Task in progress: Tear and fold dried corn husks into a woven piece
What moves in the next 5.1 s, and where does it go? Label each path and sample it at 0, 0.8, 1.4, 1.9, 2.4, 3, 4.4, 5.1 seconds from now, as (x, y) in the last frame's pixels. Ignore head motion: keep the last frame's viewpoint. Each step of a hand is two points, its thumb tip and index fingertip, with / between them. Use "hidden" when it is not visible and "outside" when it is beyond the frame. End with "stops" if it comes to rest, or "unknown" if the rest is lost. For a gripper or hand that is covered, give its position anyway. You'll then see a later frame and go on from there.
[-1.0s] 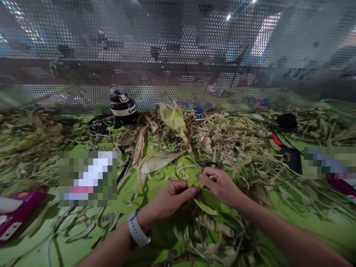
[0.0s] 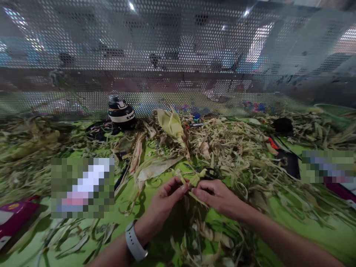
small folded corn husk piece: (191, 184) (194, 184) (193, 185) (186, 184) (185, 184) (191, 192) (186, 179) (182, 179)
left hand: (190, 188)/(189, 185) (191, 189)/(190, 181) (189, 188)/(189, 183) (190, 187)/(187, 177) (188, 185)/(188, 178) (195, 196)/(193, 192) (187, 185)/(183, 172) (187, 184)/(181, 175)
right hand: (194, 191)/(203, 201) (201, 182)/(205, 189) (208, 170)/(208, 179) (188, 203)/(199, 212) (192, 198)/(204, 209) (200, 186)/(202, 196) (191, 196)/(200, 205) (191, 199)/(192, 199)

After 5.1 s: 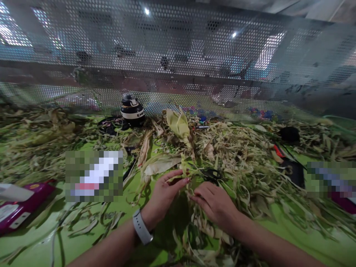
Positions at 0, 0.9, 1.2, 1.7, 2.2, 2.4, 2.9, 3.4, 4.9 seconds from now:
small folded corn husk piece: (186, 177) (190, 185) (191, 184) (193, 183) (193, 181) (196, 180) (196, 180) (194, 181) (196, 185)
left hand: (192, 182)/(186, 173) (188, 190)/(192, 175) (190, 185)/(191, 174) (193, 190)/(195, 175) (193, 186)/(192, 180) (194, 185)/(194, 181) (196, 185)/(194, 184) (195, 186)/(191, 179) (199, 191)/(200, 184)
right hand: (194, 196)/(195, 197) (196, 188)/(196, 187) (196, 188)/(197, 187) (197, 186)/(198, 183) (198, 185)/(200, 180) (198, 184)/(200, 180) (196, 187)/(198, 183) (197, 186)/(198, 182) (199, 183)/(199, 190)

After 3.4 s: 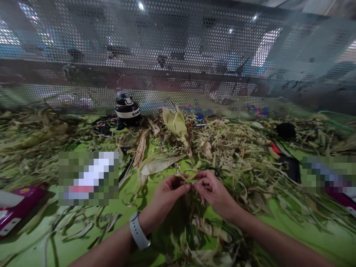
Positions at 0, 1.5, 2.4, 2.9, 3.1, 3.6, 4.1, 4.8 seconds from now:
left hand: (192, 185)/(189, 178) (196, 190)/(198, 183) (186, 178)/(184, 174) (193, 191)/(197, 187) (196, 191)/(196, 186) (193, 188)/(195, 183) (200, 192)/(199, 194) (197, 190)/(197, 185)
right hand: (194, 184)/(196, 181) (196, 182)/(198, 189) (193, 192)/(195, 196) (200, 181)/(201, 187) (199, 180)/(202, 182) (202, 186)/(201, 184) (200, 185)/(198, 185) (196, 188)/(197, 189)

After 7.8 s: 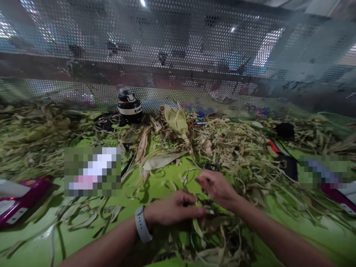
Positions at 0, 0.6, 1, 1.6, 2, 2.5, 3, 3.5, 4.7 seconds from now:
small folded corn husk piece: (197, 195) (197, 189) (200, 209) (198, 210) (198, 202) (199, 193) (199, 194) (199, 198) (191, 175)
right hand: (197, 182)/(205, 194) (200, 178)/(213, 188) (194, 200)/(210, 206) (193, 195)/(202, 203) (197, 183)/(206, 197) (199, 176)/(208, 190) (197, 187)/(209, 200) (197, 185)/(206, 201) (195, 188)/(199, 193)

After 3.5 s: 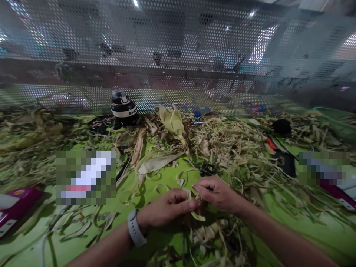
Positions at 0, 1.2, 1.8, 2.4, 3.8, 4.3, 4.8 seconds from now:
small folded corn husk piece: (195, 200) (187, 177) (184, 180) (186, 182) (185, 186) (192, 183) (191, 195)
left hand: (197, 204)/(198, 218) (188, 179)/(191, 175) (191, 184)/(188, 179) (194, 192)/(191, 188) (188, 199)/(187, 189) (193, 188)/(192, 185) (196, 199)/(197, 197)
right hand: (193, 187)/(202, 203) (191, 189)/(196, 195) (194, 188)/(200, 198) (195, 197)/(201, 206) (195, 199)/(208, 206) (199, 195)/(210, 200) (192, 190)/(205, 201)

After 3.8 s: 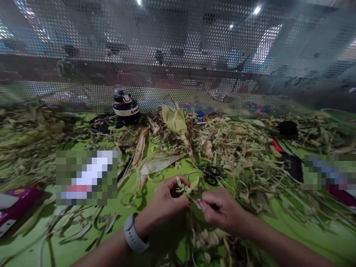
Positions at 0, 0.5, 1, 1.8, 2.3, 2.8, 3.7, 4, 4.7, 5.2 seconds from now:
small folded corn husk piece: (189, 189) (196, 187) (195, 199) (199, 204) (196, 205) (195, 207) (193, 202) (195, 204) (191, 187) (188, 179)
left hand: (191, 203)/(190, 193) (197, 192)/(196, 188) (200, 204)/(201, 201) (201, 212)/(196, 208) (202, 206)/(205, 201) (203, 211)/(196, 214) (199, 198)/(196, 214) (202, 205)/(197, 222) (192, 186)/(190, 204) (193, 186)/(195, 187)
right hand: (199, 203)/(213, 212) (203, 198)/(214, 205) (196, 194)/(209, 206) (198, 188)/(210, 201) (196, 191)/(209, 202) (197, 185)/(208, 197) (198, 195)/(209, 205) (198, 189)/(209, 201) (197, 192)/(208, 211) (188, 203)/(188, 213)

